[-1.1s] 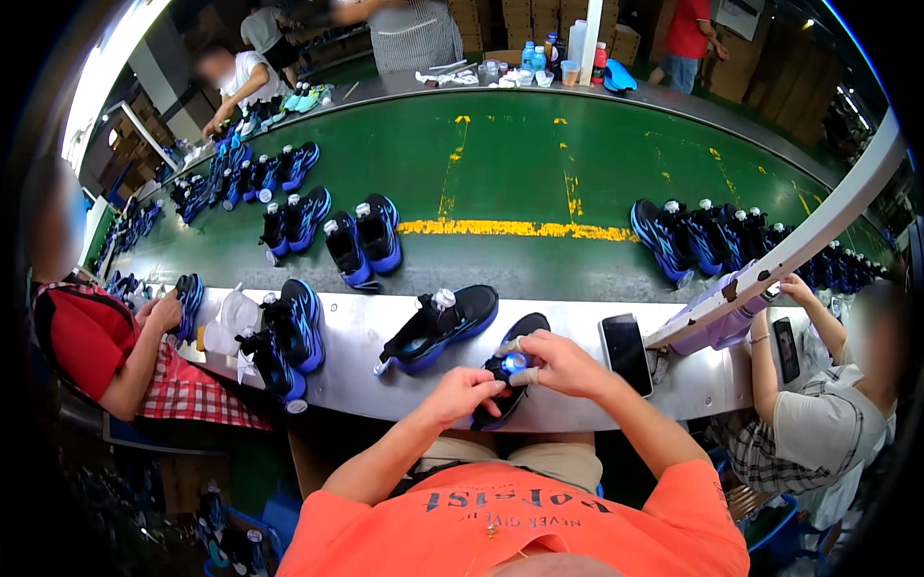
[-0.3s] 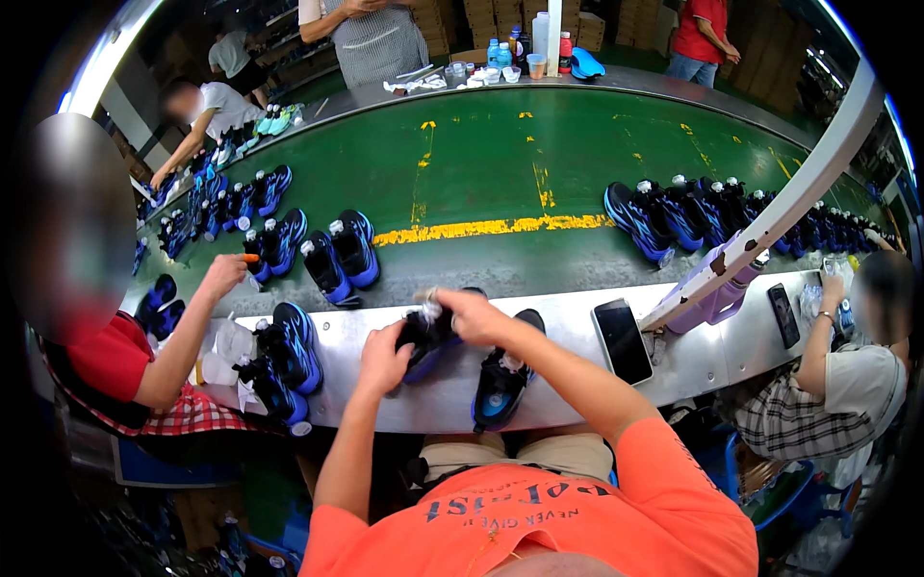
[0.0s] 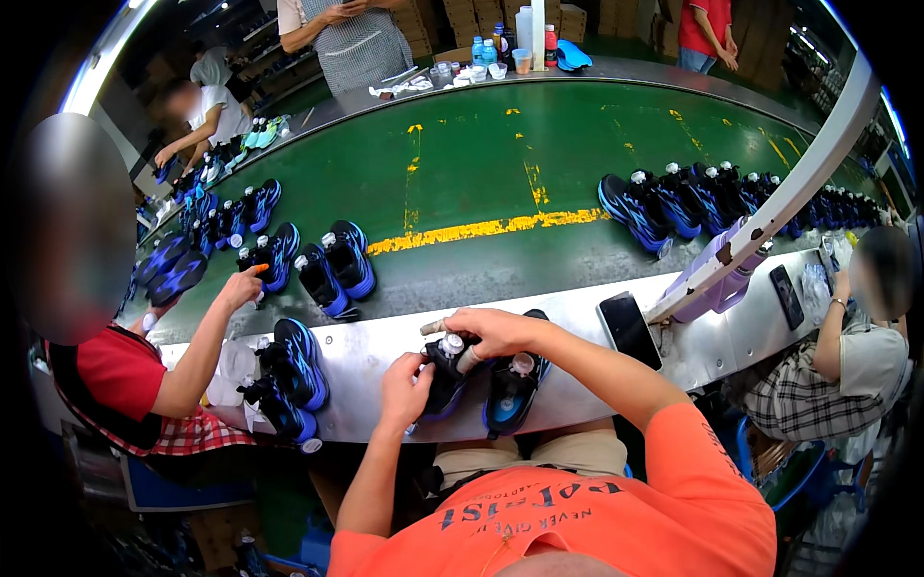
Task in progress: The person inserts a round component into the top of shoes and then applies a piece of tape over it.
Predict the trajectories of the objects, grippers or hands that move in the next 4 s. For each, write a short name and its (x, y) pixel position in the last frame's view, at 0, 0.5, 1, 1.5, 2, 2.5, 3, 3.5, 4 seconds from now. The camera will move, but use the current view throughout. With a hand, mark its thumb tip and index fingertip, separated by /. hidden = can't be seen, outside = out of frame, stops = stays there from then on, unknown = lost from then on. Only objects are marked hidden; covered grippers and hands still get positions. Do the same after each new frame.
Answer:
black and blue sneaker with round dial: (446, 374) (467, 375) (476, 372) (478, 372) (474, 372) (477, 371) (480, 371) (482, 363) (482, 363)
black and blue sneaker with round dial: (515, 376) (515, 376) (515, 376) (515, 376) (515, 376) (515, 376) (515, 376) (515, 376) (552, 359)
left hand: (428, 369)/(425, 360) (451, 373)/(453, 384) (469, 385)/(475, 395) (477, 388)/(485, 399) (479, 393)/(488, 396) (477, 393)/(488, 396) (468, 412)/(472, 392) (476, 414)/(486, 401) (541, 383)/(549, 389)
right hand: (468, 369)/(429, 335) (481, 376)/(457, 355) (475, 381)/(475, 360) (483, 377)/(473, 356) (481, 371)/(474, 353) (478, 372)/(469, 356) (483, 374)/(475, 358) (524, 326)/(518, 319) (554, 370)/(546, 345)

